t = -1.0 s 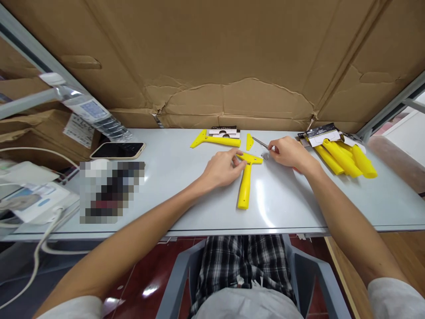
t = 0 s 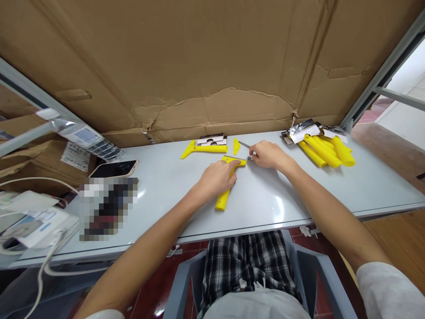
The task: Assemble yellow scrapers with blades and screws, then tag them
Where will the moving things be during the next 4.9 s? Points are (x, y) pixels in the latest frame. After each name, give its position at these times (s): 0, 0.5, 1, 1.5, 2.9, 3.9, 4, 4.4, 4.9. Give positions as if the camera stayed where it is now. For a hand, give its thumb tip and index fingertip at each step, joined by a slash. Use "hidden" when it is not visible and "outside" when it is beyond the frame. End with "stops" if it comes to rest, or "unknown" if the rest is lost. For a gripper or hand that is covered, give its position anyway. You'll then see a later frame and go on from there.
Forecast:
yellow T-shaped scraper: (227, 183) (216, 172) (228, 166) (228, 164) (234, 173) (237, 177) stops
small metal screw: hidden hidden hidden hidden (247, 150) (235, 150) stops
left hand: (234, 175)/(240, 164) (225, 167)/(235, 158) (234, 157)/(233, 143) (232, 155)/(229, 144) (231, 164)/(228, 153) (238, 164)/(235, 153) stops
right hand: (255, 155)/(251, 156) (255, 154)/(250, 155) (256, 160)/(253, 161) (254, 160)/(251, 162) (250, 151)/(250, 153) (235, 149)/(235, 150) (234, 150)/(235, 150) (236, 150)/(236, 151) (237, 147)/(238, 146)

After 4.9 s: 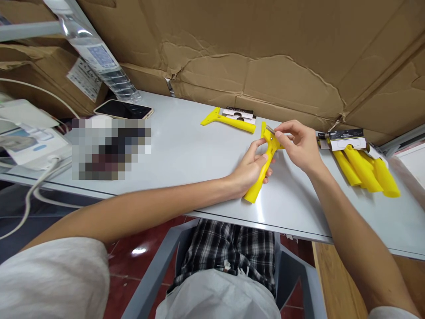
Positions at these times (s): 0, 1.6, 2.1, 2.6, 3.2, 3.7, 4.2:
red-handled screwdriver: hidden hidden (344, 107) (337, 91) (326, 67) (324, 69) (323, 76)
small metal screw: (273, 136) (264, 137) stops

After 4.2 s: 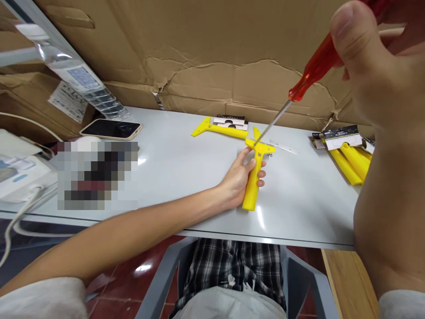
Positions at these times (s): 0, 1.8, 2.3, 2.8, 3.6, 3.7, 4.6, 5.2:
red-handled screwdriver: (307, 78) (319, 75) (320, 77) (321, 77) (324, 75) (323, 75) (320, 77) (319, 78)
right hand: (339, 8)/(337, 11) (320, 75)/outside (316, 77)/outside (318, 79)/(315, 0) (316, 76)/(322, 4) (318, 83)/(321, 4) (317, 83)/(320, 9) (314, 78)/(320, 1)

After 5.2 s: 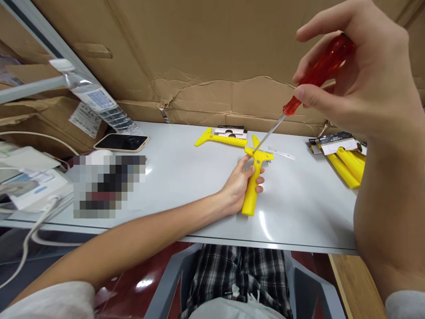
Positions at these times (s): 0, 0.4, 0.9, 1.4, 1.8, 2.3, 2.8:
right hand: (297, 95)/(294, 39) (293, 97)/(297, 56) (292, 99)/(296, 49) (294, 98)/(292, 41) (305, 96)/(291, 45) (308, 95)/(292, 47) (299, 93)/(293, 52)

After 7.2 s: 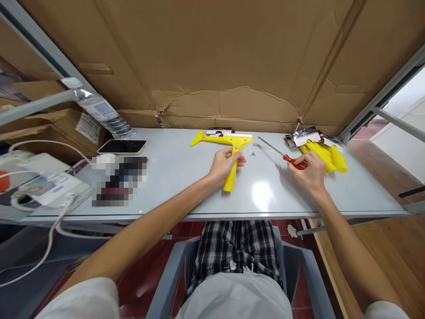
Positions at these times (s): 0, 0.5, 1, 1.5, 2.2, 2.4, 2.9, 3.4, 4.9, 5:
yellow T-shaped scraper: (234, 162) (231, 163) (238, 171) stops
red-handled screwdriver: (283, 156) (281, 152) (279, 154) (273, 155) stops
left hand: (245, 152)/(241, 153) (238, 155)/(229, 151) (241, 160)/(239, 160) (231, 163)/(231, 168) (222, 182)/(225, 171) (224, 184)/(226, 172) (222, 181)/(223, 169) (217, 178)/(218, 166) stops
right hand: (290, 163)/(294, 165) (286, 160)/(288, 162) (283, 161)/(283, 157) (272, 167)/(272, 159) (253, 180)/(260, 164) stops

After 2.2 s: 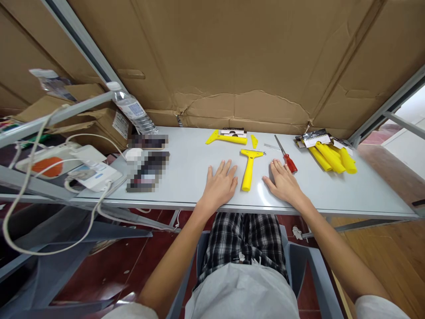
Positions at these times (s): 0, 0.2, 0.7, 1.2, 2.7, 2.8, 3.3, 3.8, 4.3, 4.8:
black and white tag card: (233, 133) (233, 133) (233, 133) (233, 133) (233, 133) (233, 133) (233, 133) (235, 131) (235, 129) (253, 142)
left hand: (235, 177)/(237, 168) (237, 179)/(238, 168) (235, 176)/(236, 166) (231, 173)/(231, 163) (230, 174)/(229, 163) (230, 173)/(230, 163) (226, 153)/(227, 151) (229, 136)/(227, 126) (228, 130)/(226, 125) (237, 146)/(235, 143)
right hand: (263, 177)/(270, 163) (264, 177)/(270, 163) (263, 177)/(270, 163) (263, 178)/(270, 164) (262, 178)/(269, 164) (262, 178)/(269, 164) (264, 165)/(269, 166) (265, 167)/(269, 165) stops

